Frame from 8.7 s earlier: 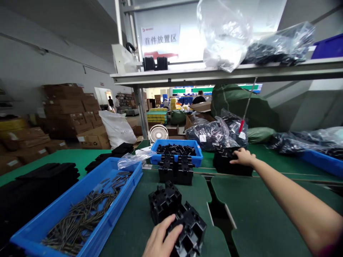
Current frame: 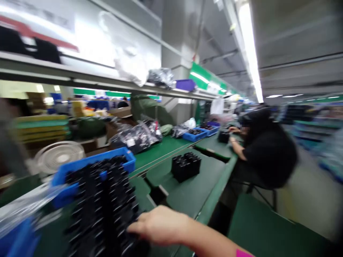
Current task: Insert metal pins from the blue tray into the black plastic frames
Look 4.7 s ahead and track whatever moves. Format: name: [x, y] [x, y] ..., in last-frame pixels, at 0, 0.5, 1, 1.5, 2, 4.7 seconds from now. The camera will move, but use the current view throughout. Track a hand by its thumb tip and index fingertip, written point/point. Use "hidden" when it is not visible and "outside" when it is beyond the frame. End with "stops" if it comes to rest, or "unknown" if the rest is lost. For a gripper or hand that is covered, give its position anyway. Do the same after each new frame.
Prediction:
black plastic frame: [107, 239] [113, 255] stops
short black pin: hidden hidden [150, 217] [155, 206] hidden hidden

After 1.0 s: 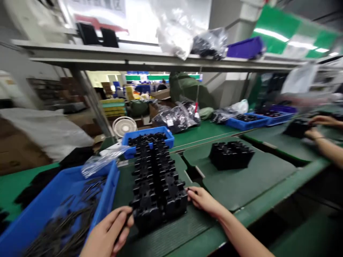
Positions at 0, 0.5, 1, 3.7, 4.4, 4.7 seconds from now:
short black pin: [186, 188] [193, 182] hidden hidden hidden hidden
short black pin: hidden hidden hidden hidden [179, 167] [170, 162]
right hand: [187, 191]/[186, 196] [189, 181]/[187, 183] [174, 183]/[169, 181] [179, 171]/[179, 170] [179, 163]/[179, 165] [167, 164]/[168, 166]

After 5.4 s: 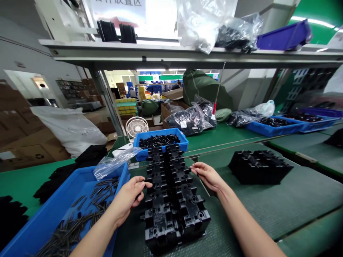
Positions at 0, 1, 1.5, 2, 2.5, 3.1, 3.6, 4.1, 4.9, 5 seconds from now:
left hand: [147, 181]/[147, 177] [132, 176]/[135, 179] [133, 179]/[135, 175] [138, 175]/[141, 174] [148, 169]/[152, 171] [152, 172]/[154, 170] [138, 165]/[143, 166] [134, 162]/[138, 164] [82, 160]/[88, 155] [77, 173]/[83, 168]
right hand: [195, 169]/[195, 165] [177, 171]/[176, 169] [177, 146]/[175, 145] [166, 142]/[167, 142] [167, 139]/[168, 140] [178, 151]/[177, 152] [171, 156]/[170, 157] [149, 171]/[148, 167] [156, 135]/[156, 129] [157, 141]/[158, 136]

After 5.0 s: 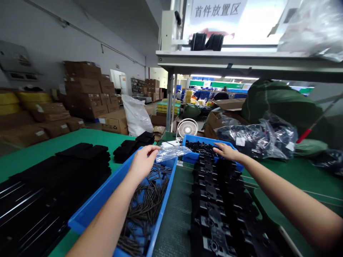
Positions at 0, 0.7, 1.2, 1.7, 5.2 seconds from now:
bunch of long metal pins: hidden [141, 205] [131, 207] [142, 202] outside
left hand: [158, 152]/[160, 149] [154, 201]/[145, 201] [143, 195]/[142, 202] [137, 187]/[139, 189] unknown
right hand: [213, 149]/[213, 144] [210, 169]/[211, 167] [212, 168]/[212, 157] [154, 220]/[150, 195] outside

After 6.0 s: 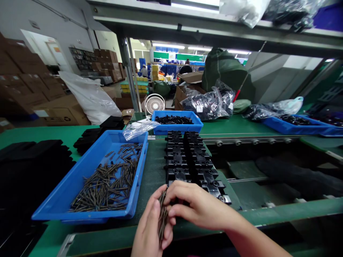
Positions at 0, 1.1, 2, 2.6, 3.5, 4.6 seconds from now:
bunch of long metal pins: [162, 214] [160, 215] [157, 214] [159, 215] [149, 218] [141, 216]
left hand: [159, 198]/[163, 188] [152, 198]/[163, 199] [169, 205]/[168, 210] [171, 207]/[170, 210] [156, 207]/[161, 210] [141, 212]/[129, 192]
right hand: [170, 211]/[167, 207] [168, 199]/[170, 202] [172, 208]/[174, 207] [175, 211]/[175, 210] [167, 199]/[169, 201] [149, 210]/[151, 212]

